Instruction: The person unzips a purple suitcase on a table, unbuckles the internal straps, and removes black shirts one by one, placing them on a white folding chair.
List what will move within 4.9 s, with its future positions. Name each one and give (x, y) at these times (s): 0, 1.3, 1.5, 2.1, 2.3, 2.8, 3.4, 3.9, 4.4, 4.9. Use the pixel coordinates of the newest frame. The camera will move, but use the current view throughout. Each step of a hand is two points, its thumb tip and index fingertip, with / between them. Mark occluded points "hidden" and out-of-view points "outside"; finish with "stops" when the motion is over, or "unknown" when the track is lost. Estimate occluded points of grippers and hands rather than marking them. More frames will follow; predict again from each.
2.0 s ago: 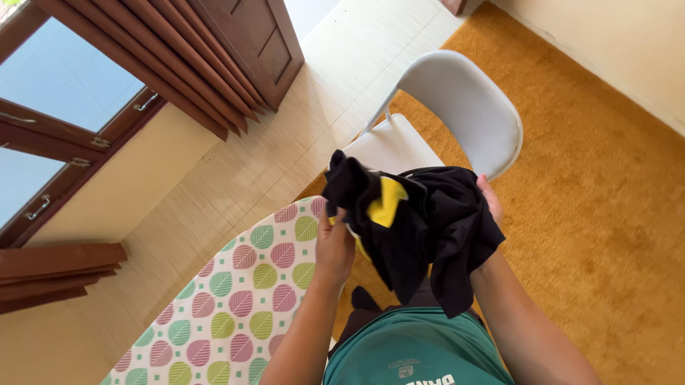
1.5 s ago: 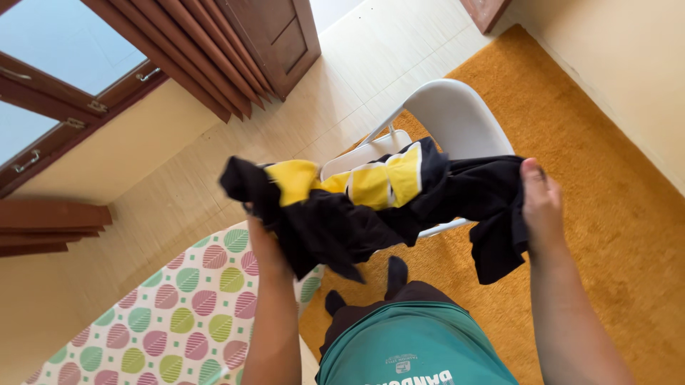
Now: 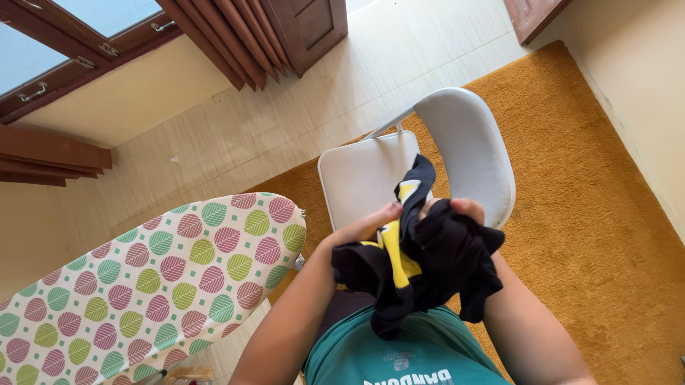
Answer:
black and yellow shirt: (391, 251) (351, 174) (345, 178) (285, 192) (280, 213) (281, 231) (303, 235) (355, 215) (384, 201) (388, 181)
black shirt with white print: (458, 251) (531, 187) (523, 193) (453, 192) (430, 168) (390, 155) (367, 183) (352, 150) stops
left hand: (396, 204)/(414, 203) (322, 177)/(323, 165) (297, 161)/(308, 157) (227, 172)/(237, 152) (218, 188)/(231, 166) (217, 206)/(228, 194) (252, 207)/(274, 193) (289, 175)/(287, 154) (363, 206)/(356, 185) (346, 202)/(341, 195)
right hand: (441, 196)/(417, 204) (665, 159)/(613, 170) (660, 166)/(606, 166) (463, 180)/(458, 168) (469, 150)/(466, 135) (427, 141)/(421, 126) (377, 248)/(382, 202) (396, 208)/(386, 203) (409, 213)/(422, 184) (395, 196)/(413, 166)

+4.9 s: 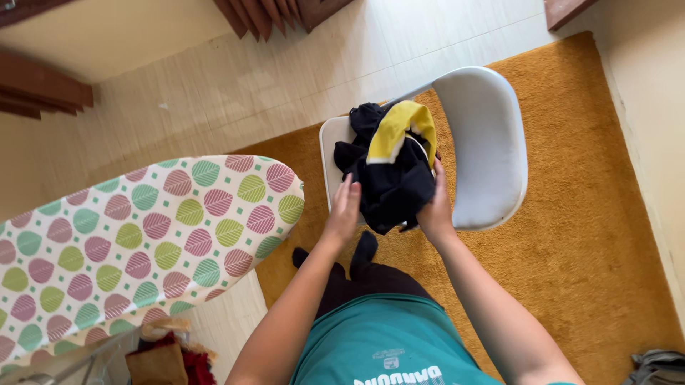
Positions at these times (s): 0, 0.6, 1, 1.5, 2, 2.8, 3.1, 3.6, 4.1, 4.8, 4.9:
left hand: (354, 185)/(347, 175) (355, 255)/(347, 246) (313, 308)/(310, 293) outside outside outside outside outside outside outside outside
right hand: (407, 185)/(431, 155) (391, 227)/(397, 204) (336, 277)/(332, 261) outside outside outside outside outside outside outside outside

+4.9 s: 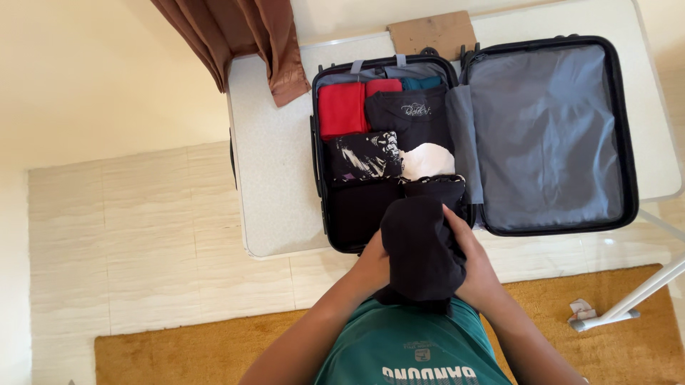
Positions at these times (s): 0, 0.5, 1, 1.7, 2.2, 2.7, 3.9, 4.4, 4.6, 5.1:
plain black shirt: (422, 248) (465, 251) (456, 292) (547, 348) outside outside outside outside outside outside
left hand: (417, 248)/(417, 214) (438, 267)/(440, 239) (477, 321)/(469, 259) (609, 376)/(602, 353) outside outside outside outside outside outside
right hand: (426, 264)/(446, 205) (499, 257)/(489, 238) (482, 310)/(478, 287) outside outside outside outside outside outside outside

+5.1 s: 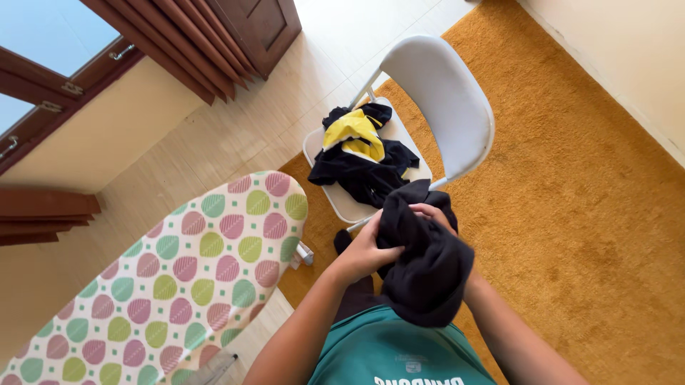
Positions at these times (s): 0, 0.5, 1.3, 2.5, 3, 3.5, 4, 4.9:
plain black shirt: (424, 255) (404, 217) (390, 176) (354, 144) (354, 144) (354, 144) hidden hidden
left hand: (404, 250)/(401, 206) (393, 192)/(392, 161) (385, 157)/(381, 123) (384, 201)/(385, 194) (359, 254)/(358, 244) (347, 379)/(343, 366) outside outside
right hand: (416, 234)/(413, 210) (430, 207)/(455, 149) (405, 166)/(433, 143) (416, 212)/(413, 214) (411, 237)/(408, 239) (368, 339)/(366, 332) outside outside

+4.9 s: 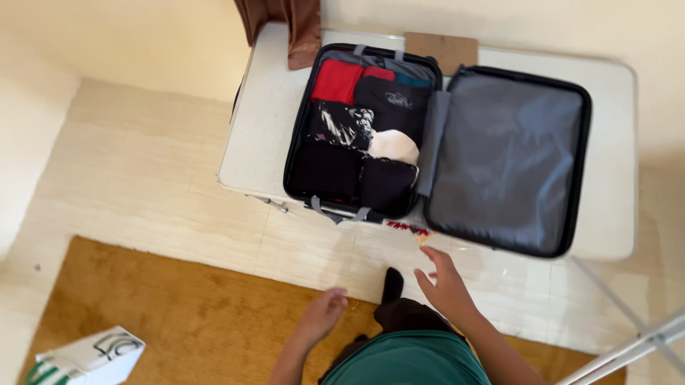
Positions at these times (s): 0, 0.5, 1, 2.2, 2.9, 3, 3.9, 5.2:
small folded black garment: (387, 186) (387, 186) (378, 161) (329, 157) (278, 154) (278, 153) (284, 147) (407, 247)
folded black garment with white atlas logo: (326, 173) (326, 173) (326, 173) (326, 173) (326, 173) (326, 173) (337, 147) (448, 328)
left hand: (347, 305)/(348, 294) (329, 206)/(332, 202) (284, 160)/(290, 158) (290, 148)/(305, 134) (261, 145)/(259, 114) (261, 141)/(269, 133) (271, 129)/(277, 129) (414, 256)/(419, 240)
right hand: (418, 273)/(423, 249) (371, 186)/(389, 146) (359, 166)/(374, 122) (310, 155)/(334, 145) (279, 149)/(297, 133) (287, 140)/(296, 131) (318, 139)/(351, 125) outside/(494, 367)

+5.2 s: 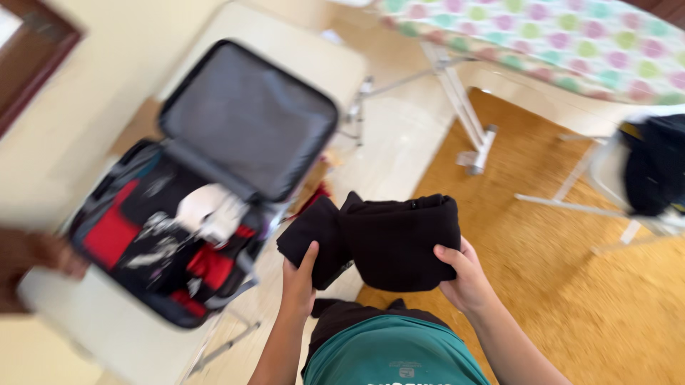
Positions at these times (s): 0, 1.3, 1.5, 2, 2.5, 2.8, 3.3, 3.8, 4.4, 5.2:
small folded black garment: (316, 242) (513, 145) (536, 133) (657, 161) outside outside hidden hidden hidden hidden
folded black garment with white atlas logo: (401, 242) outside outside outside outside outside outside outside outside outside
left hand: (314, 244)/(309, 230) (519, 150)/(512, 137) (542, 133)/(531, 112) (651, 169)/(674, 149) outside outside outside outside outside outside
right hand: (436, 249)/(425, 228) (578, 234)/(580, 235) (619, 231)/(639, 248) (647, 197)/outside outside outside outside outside outside outside

